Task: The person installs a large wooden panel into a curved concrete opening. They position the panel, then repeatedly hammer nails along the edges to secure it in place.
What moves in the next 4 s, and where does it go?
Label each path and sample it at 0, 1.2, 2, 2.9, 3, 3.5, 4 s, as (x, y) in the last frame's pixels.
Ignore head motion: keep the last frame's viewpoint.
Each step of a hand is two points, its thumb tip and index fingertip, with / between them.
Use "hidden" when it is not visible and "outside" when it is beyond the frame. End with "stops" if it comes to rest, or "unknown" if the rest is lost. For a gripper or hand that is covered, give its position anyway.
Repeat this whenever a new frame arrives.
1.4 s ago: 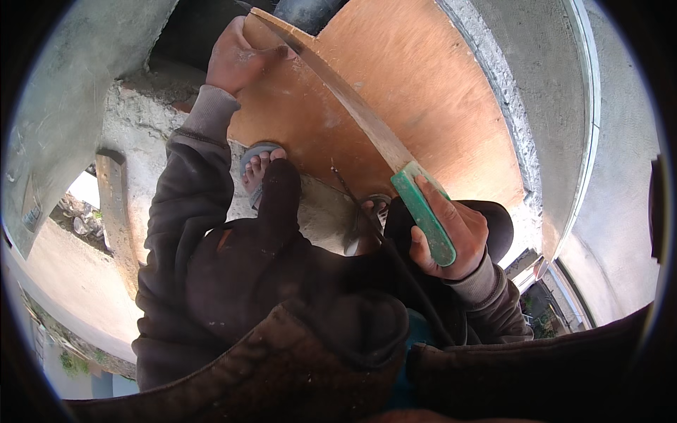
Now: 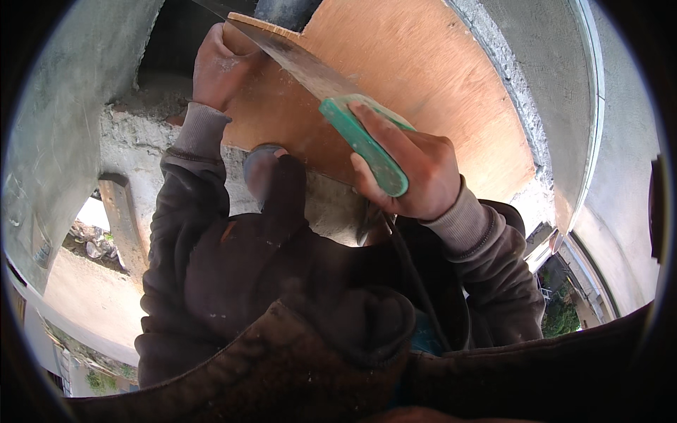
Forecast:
hand saw with green handle: (326, 87) (366, 116) (543, 111) (562, 138) (559, 141) (557, 179) (495, 262)
thin plywood strip: (267, 25) (267, 25) (264, 21) (274, 27) (277, 32) (362, 153) (357, 171)
left hand: (270, 48)/(244, 37) (264, 48)/(245, 36) (271, 36)/(239, 8) (273, 31)/(264, 19) (281, 40)/(266, 35) (340, 132)/(358, 93) (335, 51)/(371, 4)
right hand: (359, 161)/(360, 106) (388, 189)/(396, 139) (564, 210)/(557, 155) (575, 229)/(573, 176) (574, 228)/(571, 176) (572, 254)/(575, 214) (480, 279)/(483, 279)

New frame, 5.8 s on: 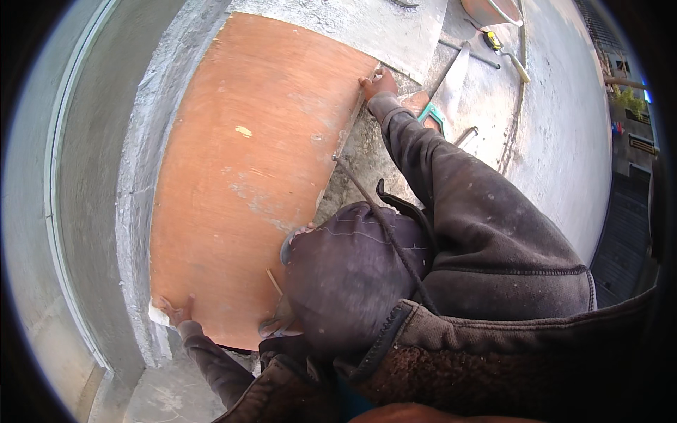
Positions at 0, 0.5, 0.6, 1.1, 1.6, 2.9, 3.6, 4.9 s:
large plywood panel: (241, 169) (236, 164) (236, 163) (240, 169) (256, 176) (252, 213) (247, 213) (249, 206)
left hand: (192, 296)/(159, 294) (190, 297)/(161, 298) (189, 298)/(161, 298) (190, 301)/(166, 300) (195, 301)/(166, 304) (186, 314)/(174, 317) (204, 321)/(206, 313) (227, 328)/(234, 323)
right hand: (359, 80)/(375, 75) (356, 81)/(372, 77) (356, 80)/(373, 77) (358, 82)/(380, 80) (352, 77)/(370, 54) (189, 252)/(162, 269) (187, 251)/(160, 271) (183, 237)/(157, 258)

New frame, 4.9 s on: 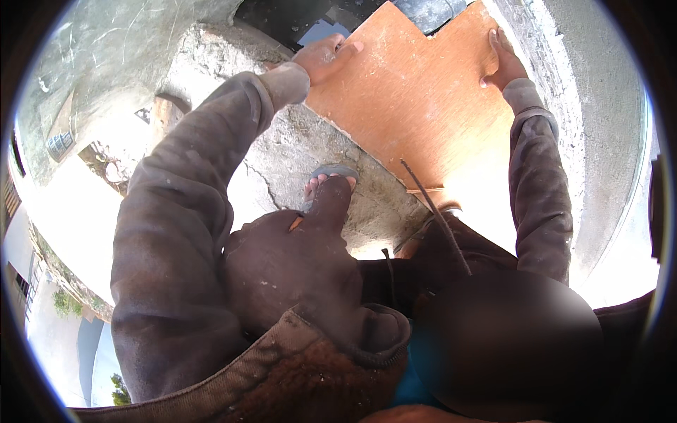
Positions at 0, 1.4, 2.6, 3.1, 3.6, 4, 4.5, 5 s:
large plywood panel: (450, 137) (455, 140) (442, 137) (448, 139) (465, 133) (475, 128) (457, 136) (477, 132)
left hand: (350, 46)/(334, 47) (355, 65)/(332, 55) (357, 58)/(338, 28) (350, 51)/(335, 24) (287, 54)/(290, 43) (311, 81)/(308, 60) (310, 80)/(313, 44) (428, 147)/(459, 125)
right hand: (484, 77)/(487, 27) (479, 90)/(491, 33) (463, 84)/(474, 40) (460, 82)/(471, 35) (470, 75)/(482, 31) (475, 76)/(487, 33) (479, 92)/(491, 60) (452, 272)/(451, 264)

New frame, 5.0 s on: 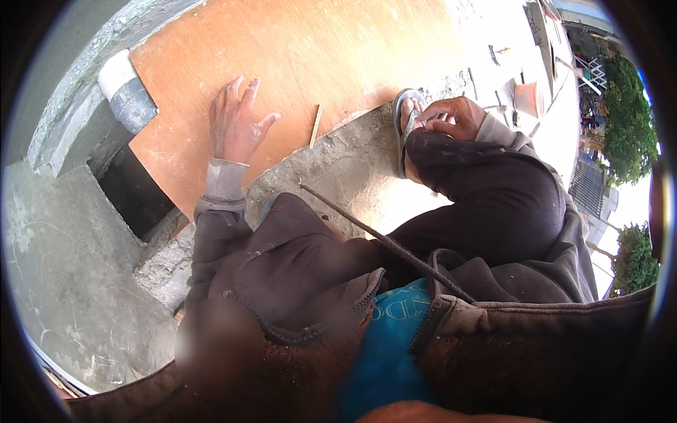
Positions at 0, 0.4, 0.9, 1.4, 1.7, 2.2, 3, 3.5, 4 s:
large plywood panel: (312, 58) (312, 58) (312, 58) (312, 58) (314, 44) (327, 46) (348, 46) (358, 41) (364, 45)
thin plywood strip: (315, 125) (324, 130) (471, 111) (494, 147) stops
left hand: (270, 119)/(252, 86) (316, 139)/(318, 128) (471, 109)/(475, 101) (376, 103)/(367, 52) (368, 118)/(357, 63) (375, 75)/(364, 39) outside outside outside
right hand: (429, 129)/(421, 125) (440, 125)/(433, 117) (477, 106)/(471, 106) (479, 98)/(480, 95) (458, 69)/(460, 68) (451, 80)/(445, 86) (454, 78)/(452, 83) stops

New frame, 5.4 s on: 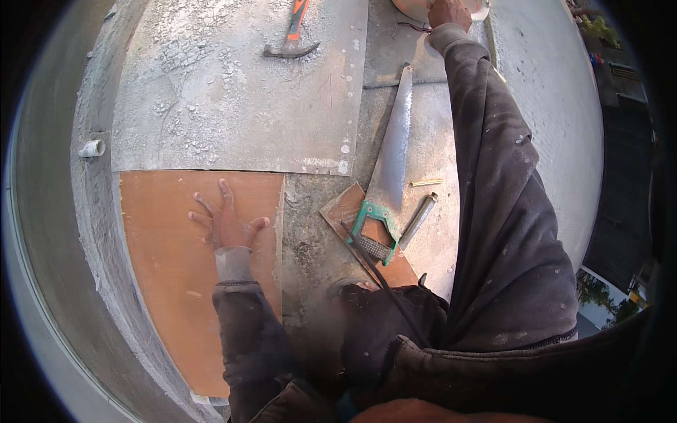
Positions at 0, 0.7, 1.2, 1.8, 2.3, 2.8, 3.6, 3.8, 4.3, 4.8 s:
large plywood panel: (201, 301) (201, 301) (201, 301) (201, 301) (201, 301) (201, 301) (201, 301) (201, 301) (229, 286) (225, 283)
plastic bucket: (428, 6) (475, 145) (471, 135) stops
claw hammer with orange handle: (297, 21) (297, 21) (297, 21) (297, 21) (297, 21) (308, 10) (333, 161) (333, 179) (306, 182) (314, 171)
small metal nail: hidden hidden hidden (491, 119) (326, 222) (215, 270) hidden hidden hidden hidden
left hand: (270, 223)/(225, 179) (333, 236)/(301, 210) (360, 240)/(336, 225) (401, 226)/(387, 205) (330, 231)/(325, 220) (215, 273)/(216, 266) (131, 211)/(129, 211) (126, 215)/(125, 213) stops
right hand: (445, 4)/outside (456, 188)/(459, 168) (423, 101)/(418, 98) (497, 120)/(492, 114) (338, 220)/(325, 215) (320, 21)/(298, 17) (335, 173)/(342, 166) (310, 188)/(326, 179) (287, 187)/(298, 175) (290, 177)/(307, 167)

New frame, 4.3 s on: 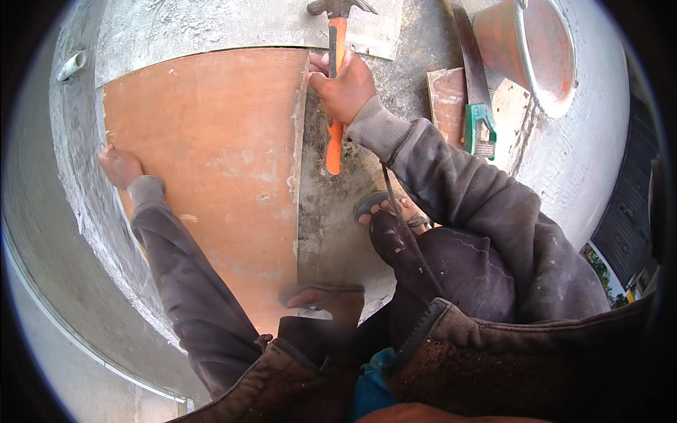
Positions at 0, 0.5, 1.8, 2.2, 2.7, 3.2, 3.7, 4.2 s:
large plywood panel: (231, 206) (226, 203) (204, 236) stops
claw hammer with orange handle: (336, 63) (347, 52) (363, 52) (421, 72) (381, 52) (393, 13) (368, 63) (373, 52)
small metal nail: hidden hidden (173, 90) (295, 50) (296, 50) (299, 49) hidden hidden
left hand: (108, 148)/(110, 147) (111, 145)/(111, 145) (178, 95)/(176, 91) (297, 56)/(293, 55) (302, 54)/(296, 50) (305, 53)/(298, 51) stops
right hand: (309, 73)/(323, 61) (313, 63)/(336, 52) (328, 57)/(360, 48) (430, 117)/(428, 94) (415, 102)/(422, 85) (412, 93)/(419, 76) (415, 95)/(426, 82) (412, 93)/(428, 84)

